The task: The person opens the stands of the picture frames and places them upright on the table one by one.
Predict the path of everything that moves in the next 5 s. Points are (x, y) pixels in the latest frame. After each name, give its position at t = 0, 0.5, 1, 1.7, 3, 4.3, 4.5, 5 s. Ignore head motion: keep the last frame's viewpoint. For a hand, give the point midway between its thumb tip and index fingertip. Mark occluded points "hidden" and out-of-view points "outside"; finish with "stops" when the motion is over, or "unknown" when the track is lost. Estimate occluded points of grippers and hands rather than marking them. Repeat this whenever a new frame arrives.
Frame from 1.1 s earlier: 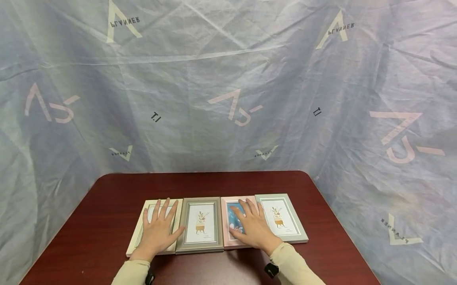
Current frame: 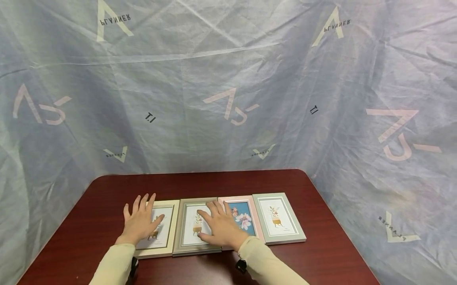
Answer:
left hand: (158, 205) (152, 203) (152, 203) (152, 206) (151, 202) (142, 199) (141, 200) (141, 197)
right hand: (198, 222) (189, 224) (189, 223) (189, 226) (196, 216) (210, 217) (211, 217) (219, 212)

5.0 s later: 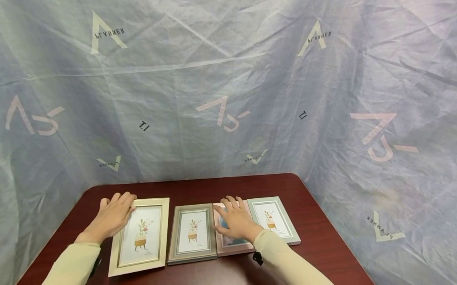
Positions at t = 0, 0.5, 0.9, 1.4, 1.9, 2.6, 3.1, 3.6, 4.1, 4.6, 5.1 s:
cream picture frame with plant print: (141, 235) (150, 225) (167, 222) (191, 223) (195, 227) (192, 228) (191, 216) (197, 211) (199, 212) (206, 213) (208, 213)
left hand: (136, 204) (146, 195) (165, 192) (188, 195) (198, 198) (200, 201) (196, 201) (187, 202) (188, 203) stops
right hand: (214, 217) (225, 206) (234, 199) (239, 198) (243, 198) (246, 199) (245, 202) (245, 203) (248, 203) (250, 207) (250, 208)

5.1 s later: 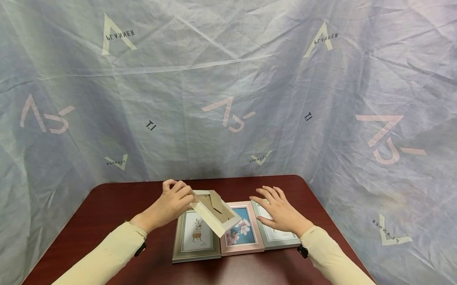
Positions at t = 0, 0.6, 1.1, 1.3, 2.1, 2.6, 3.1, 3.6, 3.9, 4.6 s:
cream picture frame with plant print: (214, 211) (215, 212) (218, 213) (219, 214) (223, 216) stops
left hand: (194, 204) (196, 207) (199, 207) (201, 207) (204, 210) stops
right hand: (254, 208) (244, 205) (234, 201) (231, 200) (225, 201) (225, 201) (227, 198) (232, 191) stops

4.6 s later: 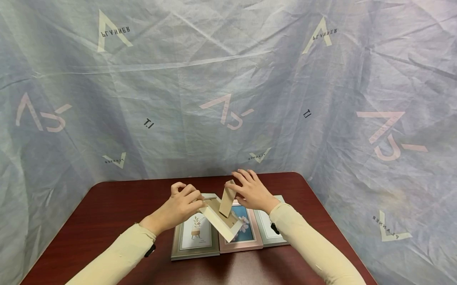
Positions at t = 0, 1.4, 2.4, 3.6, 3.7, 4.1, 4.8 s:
cream picture frame with plant print: (219, 216) (208, 207) (208, 196) (209, 202) (209, 201) (211, 204) (211, 206)
left hand: (204, 207) (198, 200) (196, 183) (201, 180) stops
right hand: (232, 191) (258, 190) (255, 195) (241, 202) (239, 202) (234, 203) (231, 204)

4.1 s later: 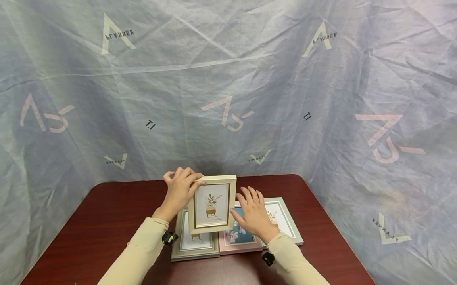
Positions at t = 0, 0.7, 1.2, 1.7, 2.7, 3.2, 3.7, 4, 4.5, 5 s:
cream picture frame with plant print: (212, 204) (212, 206) (204, 205) (183, 206) (135, 223) (123, 235) (120, 243) stops
left hand: (204, 181) (204, 182) (196, 180) (173, 181) (124, 195) (109, 206) (106, 216) (104, 218) (105, 216) (105, 211)
right hand: (234, 203) (232, 205) (225, 203) (204, 204) (162, 222) (150, 234) (147, 243) (146, 244) (146, 244) (147, 241)

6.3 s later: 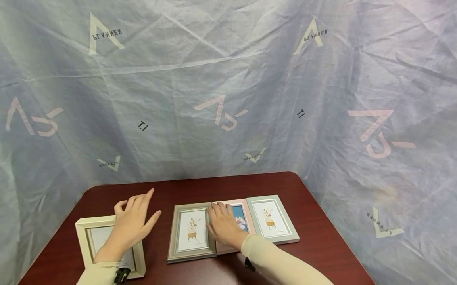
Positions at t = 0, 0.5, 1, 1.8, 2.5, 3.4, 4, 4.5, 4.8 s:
left hand: (157, 201) (179, 201) (197, 207) (200, 204) (199, 199) (196, 207) (196, 207) (195, 202) (194, 199)
right hand: (208, 217) (227, 214) (240, 213) (238, 212) (232, 208) (227, 212) (227, 211) (229, 206) (231, 204)

